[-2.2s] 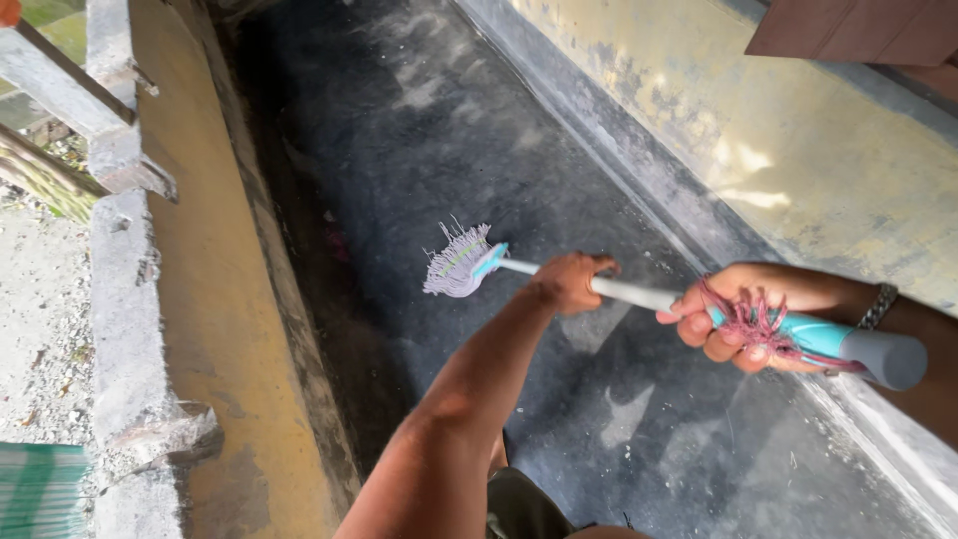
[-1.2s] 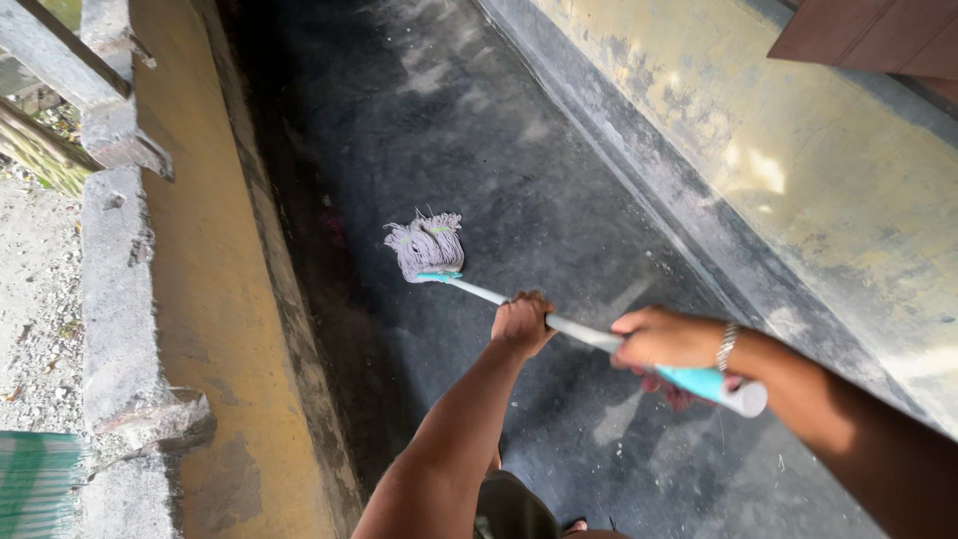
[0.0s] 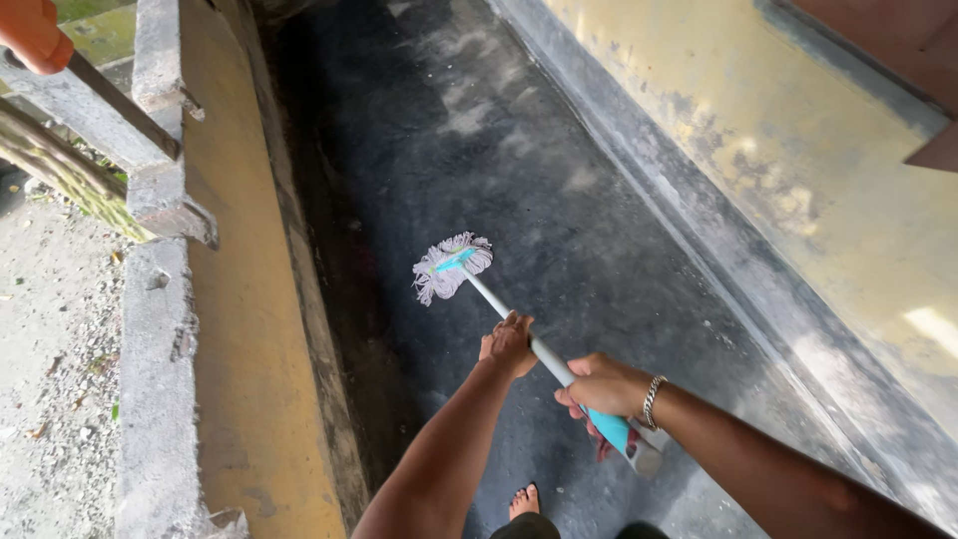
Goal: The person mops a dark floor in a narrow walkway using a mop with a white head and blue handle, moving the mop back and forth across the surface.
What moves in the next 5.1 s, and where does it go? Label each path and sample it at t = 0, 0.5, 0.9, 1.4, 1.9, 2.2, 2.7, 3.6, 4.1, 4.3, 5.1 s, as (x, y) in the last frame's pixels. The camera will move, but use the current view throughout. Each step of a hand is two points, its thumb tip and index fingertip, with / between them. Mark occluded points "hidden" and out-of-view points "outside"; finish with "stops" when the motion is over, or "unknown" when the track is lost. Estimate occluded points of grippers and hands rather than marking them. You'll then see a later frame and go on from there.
string mop with white head and blue-grey handle: (500, 307) (445, 198) (444, 179) (491, 280) (600, 372) (691, 418) (647, 399) (495, 221) (511, 227) (562, 267) (746, 458)
left hand: (539, 345)/(530, 313) (500, 281)/(480, 241) (488, 285)/(473, 260) (530, 371)/(509, 319) (682, 420)/(662, 372) (792, 475)/(785, 453) (731, 451)/(717, 439) (536, 282)/(536, 257) (530, 277)/(523, 242) (603, 332)/(602, 285) outside
right hand: (562, 397)/(567, 400) (482, 245)/(484, 249) (488, 223)/(495, 230) (558, 348)/(570, 360) (756, 478)/(796, 515) outside (858, 537)/outside (540, 274)/(538, 276) (577, 277)/(581, 292) (657, 327)/(656, 344) outside

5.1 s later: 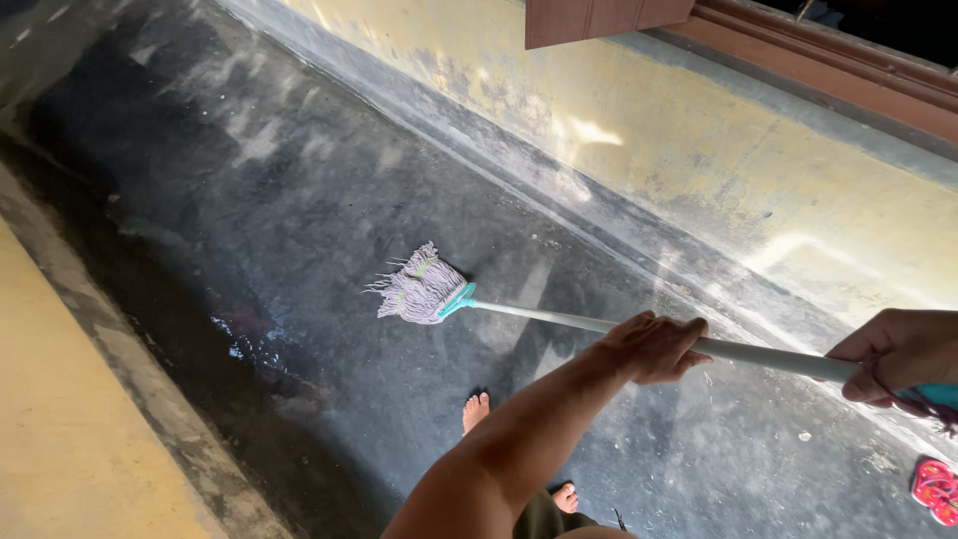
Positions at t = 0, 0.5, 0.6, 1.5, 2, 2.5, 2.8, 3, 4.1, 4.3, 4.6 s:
string mop with white head and blue-grey handle: (576, 322) (452, 281) (437, 272) (380, 173) (476, 198) (681, 216) (673, 216) (629, 199) (401, 117) (418, 124) (469, 144)
left hand: (705, 360)/(690, 348) (526, 306)/(517, 298) (502, 301)/(496, 293) (414, 242)/(405, 216) (552, 229)/(530, 206) (834, 251)/(779, 242) (788, 248)/(752, 242) (710, 236)/(689, 226) (442, 191)/(427, 156) (468, 188)/(448, 148) (541, 167)/(506, 148)
right hand: (839, 396)/(835, 398) (575, 322)/(588, 330) (545, 316)/(554, 325) (429, 217)/(436, 219) (572, 232)/(599, 232) (899, 248)/(953, 262) (868, 246)/(886, 266) (774, 230)/(821, 242) (439, 155)/(453, 159) (471, 169)/(485, 172) (537, 181)/(556, 186)

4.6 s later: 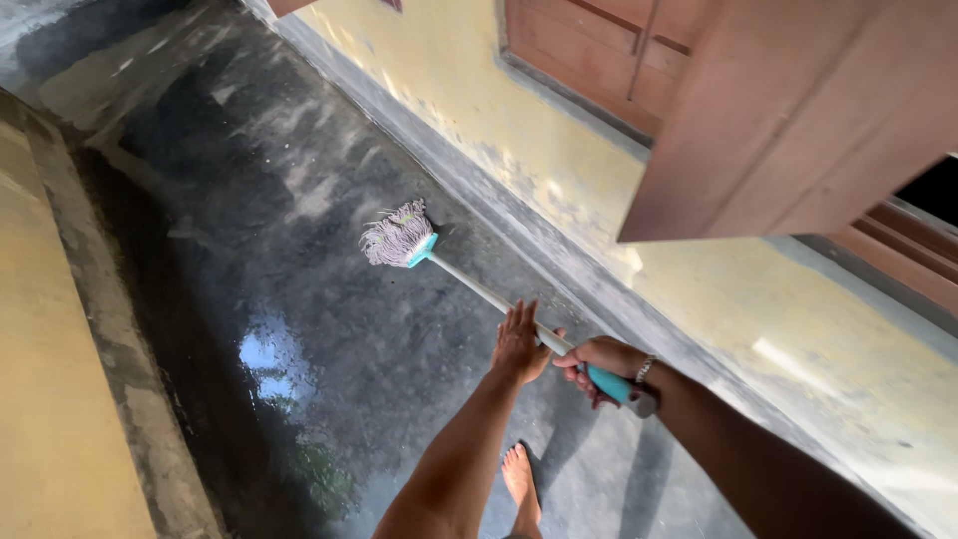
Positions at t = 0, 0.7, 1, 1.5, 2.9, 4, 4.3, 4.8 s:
string mop with white head and blue-grey handle: (491, 296) (800, 449) (829, 486) (620, 354) (527, 352) outside outside outside
left hand: (565, 331)/(531, 296) outside/(910, 498) outside (671, 404)/(666, 405) (598, 411)/(588, 394) outside outside outside
right hand: (557, 361)/(578, 375) outside outside (723, 456)/(749, 474) (631, 445)/(613, 419) outside outside outside

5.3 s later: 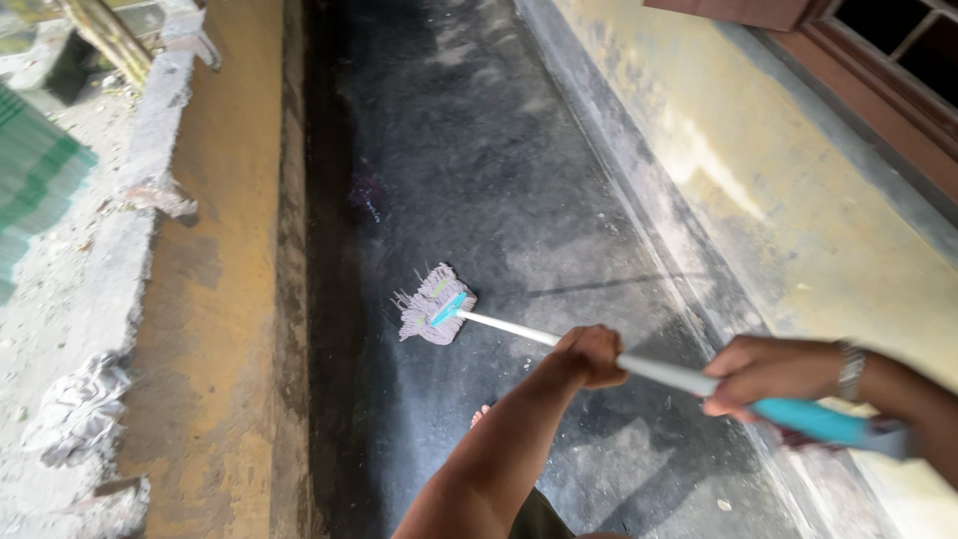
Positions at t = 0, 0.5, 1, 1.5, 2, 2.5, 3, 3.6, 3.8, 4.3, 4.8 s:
string mop with white head and blue-grey handle: (545, 338) (424, 289) (342, 239) (359, 220) (456, 279) (492, 311) (430, 275) (362, 211) (358, 181) (331, 151) (310, 155)
left hand: (621, 370)/(611, 369) (466, 325)/(468, 319) (363, 298)/(352, 264) (362, 271)/(351, 240) (516, 322)/(514, 283) (564, 334)/(576, 322) (482, 307)/(488, 302) (393, 251)/(392, 238) (395, 216)/(380, 211) (364, 178)/(348, 165) (325, 209)/(330, 180)
right hand: (711, 405)/(734, 417) (494, 354)/(510, 356) (366, 274)/(377, 276) (392, 257)/(397, 262) (556, 317)/(551, 312) (645, 353)/(632, 343) (519, 313)/(512, 312) (406, 251)/(410, 257) (385, 210)/(395, 213) (343, 177)/(352, 183) (335, 190)/(348, 196)

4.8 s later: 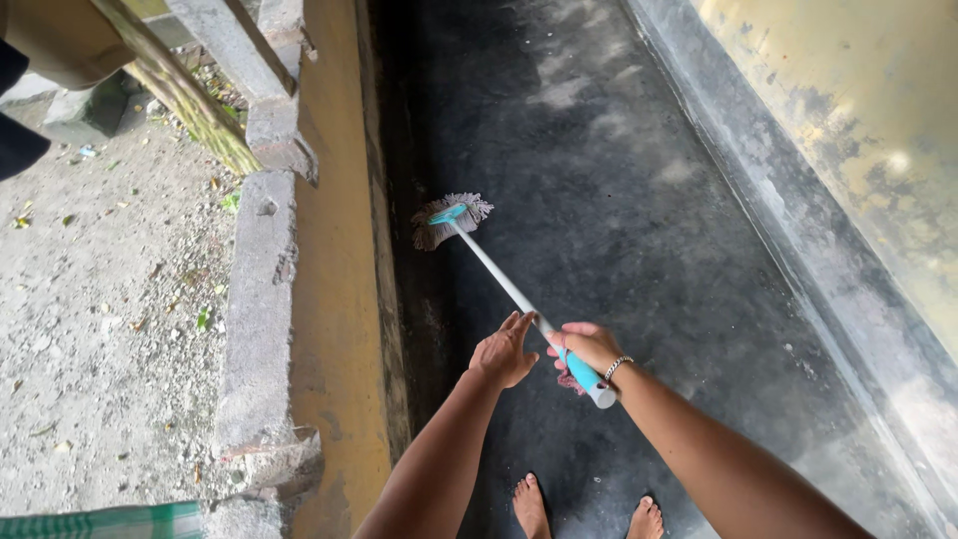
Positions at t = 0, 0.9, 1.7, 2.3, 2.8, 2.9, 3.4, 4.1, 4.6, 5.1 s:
string mop with white head and blue-grey handle: (503, 280) (615, 315) outside outside outside outside (574, 480) (507, 420) (699, 516) outside
left hand: (532, 359)/(528, 311) (687, 359)/(667, 334) outside outside outside outside (622, 491)/(596, 477) (556, 520)/(535, 452) outside/(716, 490) outside
right hand: (549, 336)/(556, 336) (719, 384)/(751, 402) outside outside outside outside outside (554, 491)/(547, 452) outside outside

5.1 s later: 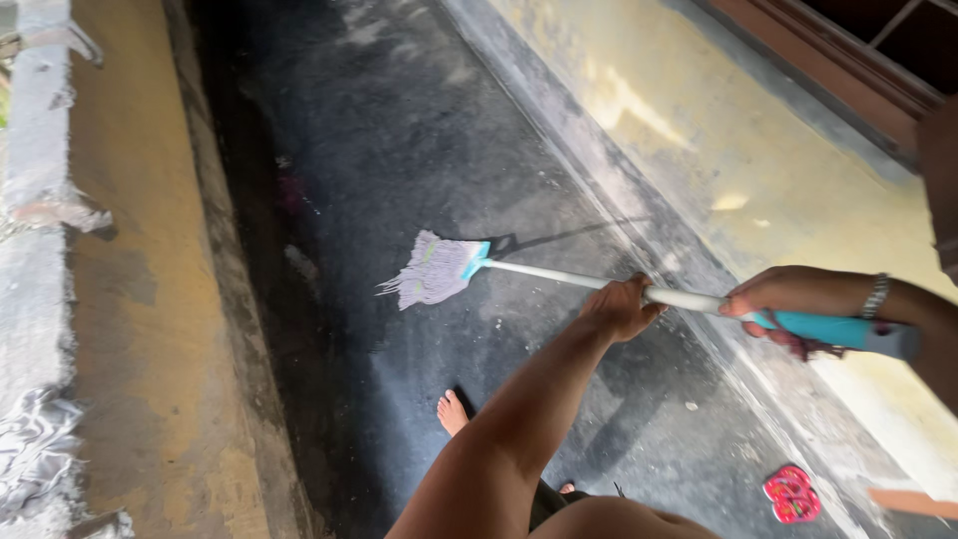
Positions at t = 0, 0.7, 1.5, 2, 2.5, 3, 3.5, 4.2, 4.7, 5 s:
string mop with white head and blue-grey handle: (581, 280) (522, 258) (417, 219) (446, 236) (568, 292) (597, 314) (509, 236) (490, 173) (531, 213) (591, 254)
left hand: (665, 306)/(647, 287) (579, 297)/(579, 288) (449, 273)/(439, 235) (489, 290)/(474, 248) (636, 334)/(625, 329) (665, 358)/(658, 356) (540, 279)/(544, 279) (516, 238)/(509, 198) (571, 276)/(566, 246) (636, 299)/(635, 267)
right hand: (718, 309)/(769, 334) (620, 309)/(639, 324) (443, 262)/(448, 269) (505, 282)/(498, 295) (687, 352)/(694, 374) (752, 395)/(744, 412) (573, 286)/(582, 307) (515, 209)/(524, 225) (581, 273)/(592, 287) (691, 316)/(706, 332)

